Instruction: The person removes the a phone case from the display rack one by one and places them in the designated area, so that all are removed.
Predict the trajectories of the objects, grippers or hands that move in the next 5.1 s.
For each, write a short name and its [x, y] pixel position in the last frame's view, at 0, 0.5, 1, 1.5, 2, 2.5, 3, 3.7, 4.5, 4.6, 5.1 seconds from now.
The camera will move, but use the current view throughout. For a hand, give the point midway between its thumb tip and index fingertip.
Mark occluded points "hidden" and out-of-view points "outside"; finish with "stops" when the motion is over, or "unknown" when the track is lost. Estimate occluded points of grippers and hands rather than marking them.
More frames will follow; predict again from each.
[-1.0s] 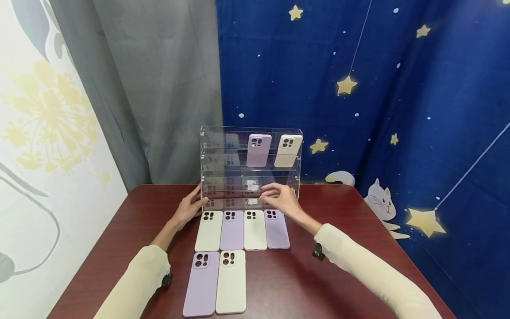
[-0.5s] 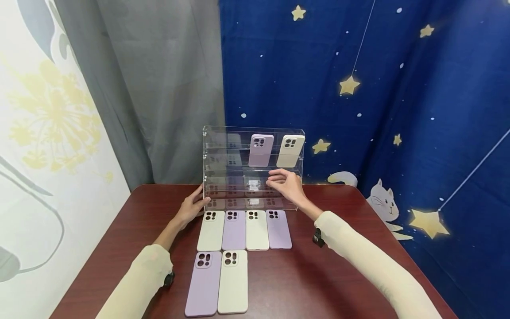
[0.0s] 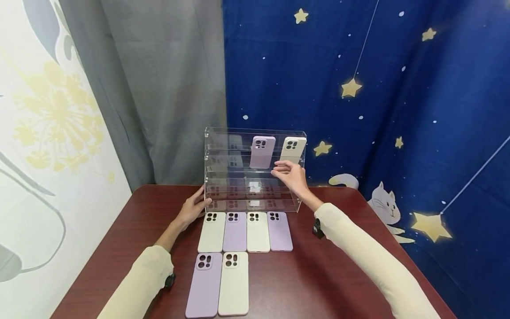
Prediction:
purple phone case: [262, 152] [262, 152] [262, 152] [263, 152] [262, 148] [262, 141] [262, 143] [264, 156] [264, 174] [265, 176] [268, 193]
right hand: [268, 167] [270, 154] [269, 148] [268, 146] [269, 142] [269, 136] [269, 138] [273, 150] [273, 165] [274, 168] [276, 184]

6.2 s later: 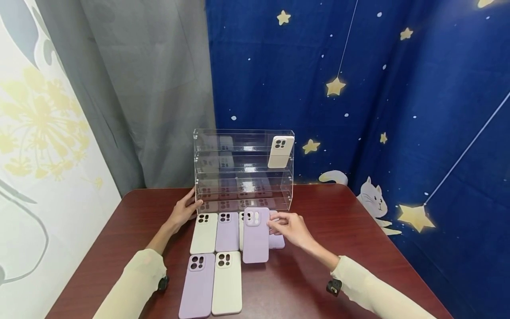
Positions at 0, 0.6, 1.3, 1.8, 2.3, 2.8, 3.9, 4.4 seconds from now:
purple phone case: [256, 235] [256, 251] [256, 270] [256, 280] stops
right hand: [262, 224] [262, 238] [261, 252] [259, 259] [261, 260] [263, 243] [271, 194] [276, 180]

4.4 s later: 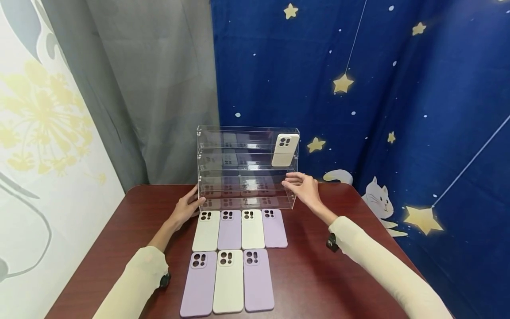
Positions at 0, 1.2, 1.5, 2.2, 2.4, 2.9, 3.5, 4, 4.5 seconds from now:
right hand: [280, 179] [288, 155] [290, 149] [290, 144] [290, 144] [293, 140] [292, 135] [291, 138] [290, 149]

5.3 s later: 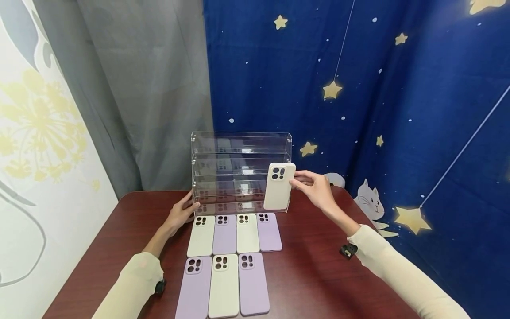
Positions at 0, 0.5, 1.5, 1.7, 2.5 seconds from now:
cream phone case: [279, 186] [277, 209] [280, 255] [281, 263] [280, 278]
right hand: [287, 178] [283, 201] [284, 237] [283, 242] [280, 258]

